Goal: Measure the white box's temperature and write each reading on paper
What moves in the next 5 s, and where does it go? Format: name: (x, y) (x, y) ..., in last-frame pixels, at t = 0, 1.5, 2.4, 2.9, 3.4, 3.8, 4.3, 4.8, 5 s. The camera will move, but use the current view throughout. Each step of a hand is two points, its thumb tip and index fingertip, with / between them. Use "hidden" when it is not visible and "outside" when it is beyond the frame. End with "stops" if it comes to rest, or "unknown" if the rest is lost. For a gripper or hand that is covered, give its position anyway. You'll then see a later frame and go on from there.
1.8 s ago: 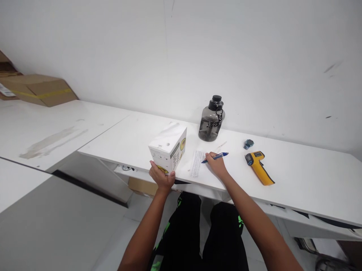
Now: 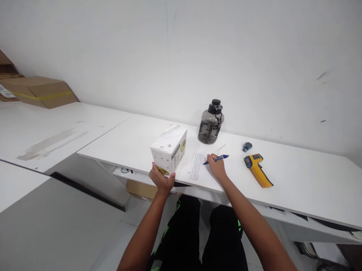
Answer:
white box with avocado print: (170, 150) (169, 149) (170, 150) (167, 149) (167, 149) (167, 149) (180, 181) (190, 209) (190, 210)
blue pen: (216, 160) (207, 155) (197, 166) (212, 172) stops
yellow infrared thermometer: (257, 169) (257, 169) (257, 169) (256, 162) (255, 164) (255, 164) (259, 206) (232, 261) outside
right hand: (208, 155)/(211, 163) (210, 156)/(211, 147) (203, 156)/(203, 155) (248, 161)/(250, 158) (250, 167)/(259, 164) (250, 167)/(259, 166) (256, 231)/(257, 193) outside/(229, 240) outside/(226, 252)

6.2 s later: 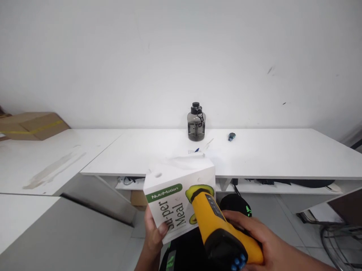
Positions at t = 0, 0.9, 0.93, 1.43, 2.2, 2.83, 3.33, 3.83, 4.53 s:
white box with avocado print: (178, 197) (169, 183) (169, 181) (157, 165) (157, 152) (165, 152) (167, 154) (171, 154) (171, 154)
blue pen: (196, 151) (196, 151) (196, 151) (196, 151) (196, 151) (187, 157) (194, 146) (196, 140) (195, 141)
yellow infrared thermometer: (222, 233) (227, 218) (229, 218) (241, 187) (242, 155) stops
left hand: (162, 221)/(161, 191) (161, 203)/(154, 188) (161, 199)/(153, 187) (162, 179)/(150, 175) (167, 164)/(147, 163) (176, 166)/(157, 163) (176, 169)/(158, 163) (180, 172)/(162, 165) (180, 174)/(161, 168)
right hand: outside/(219, 212) (242, 264)/(220, 205) (243, 260)/(222, 203) (238, 202)/(237, 182) (241, 160)/(246, 154) (204, 153)/(197, 151) (194, 148)/(194, 152) (195, 150)/(198, 157) (194, 153)/(198, 159)

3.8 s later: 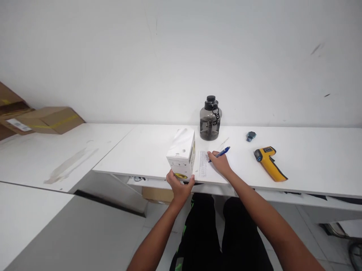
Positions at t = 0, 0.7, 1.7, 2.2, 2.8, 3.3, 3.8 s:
blue pen: (219, 154) (218, 155) (218, 153) (220, 153) (225, 154) (227, 158) (226, 159)

